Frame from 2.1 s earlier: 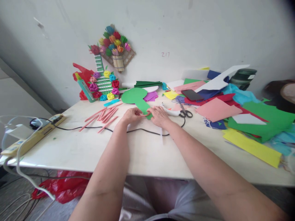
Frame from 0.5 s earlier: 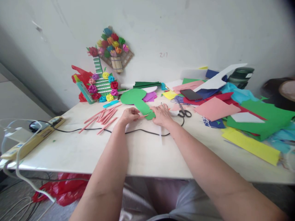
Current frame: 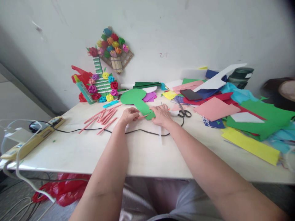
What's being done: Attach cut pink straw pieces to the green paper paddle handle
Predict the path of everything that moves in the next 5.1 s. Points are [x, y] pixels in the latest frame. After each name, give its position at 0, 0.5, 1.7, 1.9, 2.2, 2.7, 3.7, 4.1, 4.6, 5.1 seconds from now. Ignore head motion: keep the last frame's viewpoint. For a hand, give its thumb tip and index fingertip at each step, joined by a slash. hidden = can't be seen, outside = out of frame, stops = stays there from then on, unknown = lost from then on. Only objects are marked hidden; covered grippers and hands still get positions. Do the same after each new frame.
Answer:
green and white paper paddle: [137, 101] [137, 101] [136, 100] [135, 101] [134, 101] [123, 83] [132, 84] [133, 86] [146, 88] [150, 88]
short pink straw piece: [144, 116] [143, 116] [139, 115] [136, 114] [135, 115] [142, 118] [140, 120] [139, 120] [140, 124] [140, 121]
left hand: [139, 114]/[139, 113] [136, 111]/[136, 107] [136, 110]/[136, 108] [136, 109]/[136, 109] [138, 109]/[136, 110] [141, 108]/[140, 110] [142, 110]/[142, 111] [142, 111]/[142, 112] [145, 115]/[145, 115] [143, 110]/[143, 115]
right hand: [154, 118]/[150, 109] [153, 117]/[149, 109] [151, 117]/[148, 109] [151, 119]/[146, 109] [155, 115]/[149, 106] [155, 107]/[157, 108] [153, 107]/[151, 106] [150, 108]/[151, 109] [147, 108]/[150, 112] [149, 107]/[150, 109]

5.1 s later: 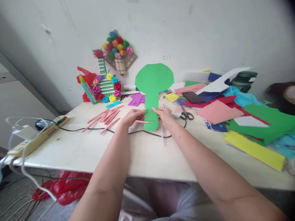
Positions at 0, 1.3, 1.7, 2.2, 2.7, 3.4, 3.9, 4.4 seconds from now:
green and white paper paddle: [153, 90] [156, 90] [141, 90] [141, 92] [148, 90] [158, 89] stops
short pink straw piece: [142, 122] [148, 112] [164, 111] [167, 107] [151, 113] [149, 118] stops
left hand: [146, 111]/[145, 116] [142, 108]/[145, 107] [147, 105]/[153, 106] [148, 105]/[152, 106] [138, 101]/[143, 108] [146, 117]/[147, 120] stops
right hand: [152, 108]/[153, 111] [157, 103]/[156, 105] [158, 103]/[153, 112] [161, 102]/[154, 112] [154, 102]/[153, 108] [159, 103]/[162, 109] stops

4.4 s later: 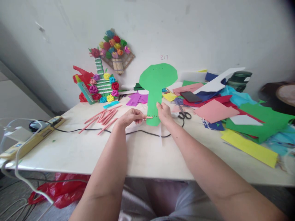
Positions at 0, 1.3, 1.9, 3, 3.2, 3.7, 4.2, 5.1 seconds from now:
green and white paper paddle: [156, 87] [137, 91] [139, 93] [126, 99] [123, 95] [104, 120] [104, 123] [105, 124]
short pink straw piece: [147, 117] [168, 105] [166, 104] [171, 93] [179, 94] [153, 105] [151, 108] [150, 110]
left hand: [145, 117]/[144, 120] [146, 107]/[151, 110] [143, 102]/[144, 104] [163, 102]/[159, 101] [170, 103]/[165, 101] [148, 112]/[145, 111] [148, 115]/[147, 114] [147, 117]/[147, 114]
right hand: [157, 103]/[160, 108] [162, 100]/[153, 111] [155, 105]/[153, 111] [152, 107]/[148, 112] [154, 105]/[149, 111] [157, 101]/[152, 107] [152, 107]/[151, 111] [154, 115]/[149, 112]

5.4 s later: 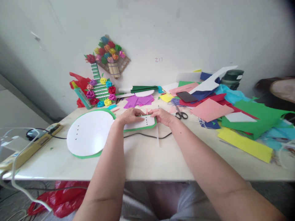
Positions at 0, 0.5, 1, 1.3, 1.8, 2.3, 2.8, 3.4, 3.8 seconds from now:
green and white paper paddle: [102, 129] [102, 129] [102, 129] [102, 129] [101, 128] [98, 116] [111, 88] [112, 87] [110, 92]
short pink straw piece: [147, 112] [147, 112] [147, 112] [147, 113] [146, 110] [149, 96] [146, 105] [143, 115] [140, 120]
left hand: [143, 119]/[144, 116] [143, 119]/[144, 116] [143, 120]/[145, 117] [142, 119]/[145, 117] [142, 118]/[145, 115] [146, 103]/[147, 101] [150, 100]/[152, 100] [130, 102]/[136, 105] [134, 106]/[135, 105]
right hand: [151, 117]/[146, 115] [150, 117]/[147, 115] [150, 117]/[147, 115] [151, 117]/[146, 115] [151, 114]/[147, 113] [158, 99]/[154, 111] [160, 101]/[159, 104] [151, 111]/[152, 114] [146, 116]/[147, 116]

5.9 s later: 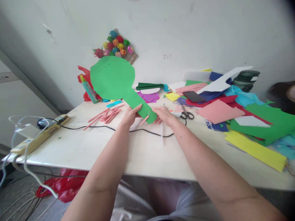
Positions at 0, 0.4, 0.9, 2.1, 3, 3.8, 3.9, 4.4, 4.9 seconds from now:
green and white paper paddle: [121, 87] [120, 89] [119, 87] [121, 90] [113, 93] [115, 91] [116, 92] [118, 87] [120, 90]
short pink straw piece: [144, 120] [142, 120] [144, 119] [144, 119] [143, 116] [139, 118] stops
left hand: [141, 105]/[143, 105] [140, 105]/[140, 104] [140, 105]/[141, 104] [140, 105]/[141, 105] [138, 103]/[138, 103] [140, 105]/[137, 104] [140, 106]/[137, 105] [142, 107]/[139, 103] [142, 107]/[140, 105]
right hand: [150, 109]/[151, 113] [157, 109]/[157, 109] [152, 110]/[152, 112] [153, 111]/[151, 113] [151, 115]/[146, 108] [148, 117]/[144, 110] [148, 117]/[144, 111] [149, 108]/[149, 115] [147, 111]/[148, 117]

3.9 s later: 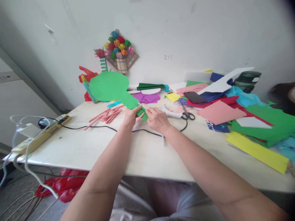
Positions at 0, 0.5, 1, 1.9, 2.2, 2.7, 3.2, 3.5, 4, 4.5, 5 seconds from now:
green and white paper paddle: [117, 92] [119, 87] [121, 90] [123, 90] [125, 88] [128, 89] [130, 90] [130, 92] [130, 93] [132, 93] [134, 96]
left hand: [141, 106]/[138, 105] [143, 107]/[140, 103] [143, 107]/[141, 105] [145, 108]/[141, 105] [146, 109]/[143, 106] [147, 110]/[145, 106] [145, 111]/[146, 110] [144, 111]/[143, 113] [143, 111]/[142, 114] [143, 113]/[144, 114] [143, 114]/[143, 112]
right hand: [149, 117]/[145, 112] [150, 109]/[150, 115] [148, 111]/[149, 117] [148, 112]/[150, 117] [147, 111]/[150, 117] [148, 112]/[154, 118] [149, 110]/[153, 117] [151, 109]/[152, 116] [155, 110]/[155, 109] [158, 109]/[154, 108] [154, 113]/[151, 111]

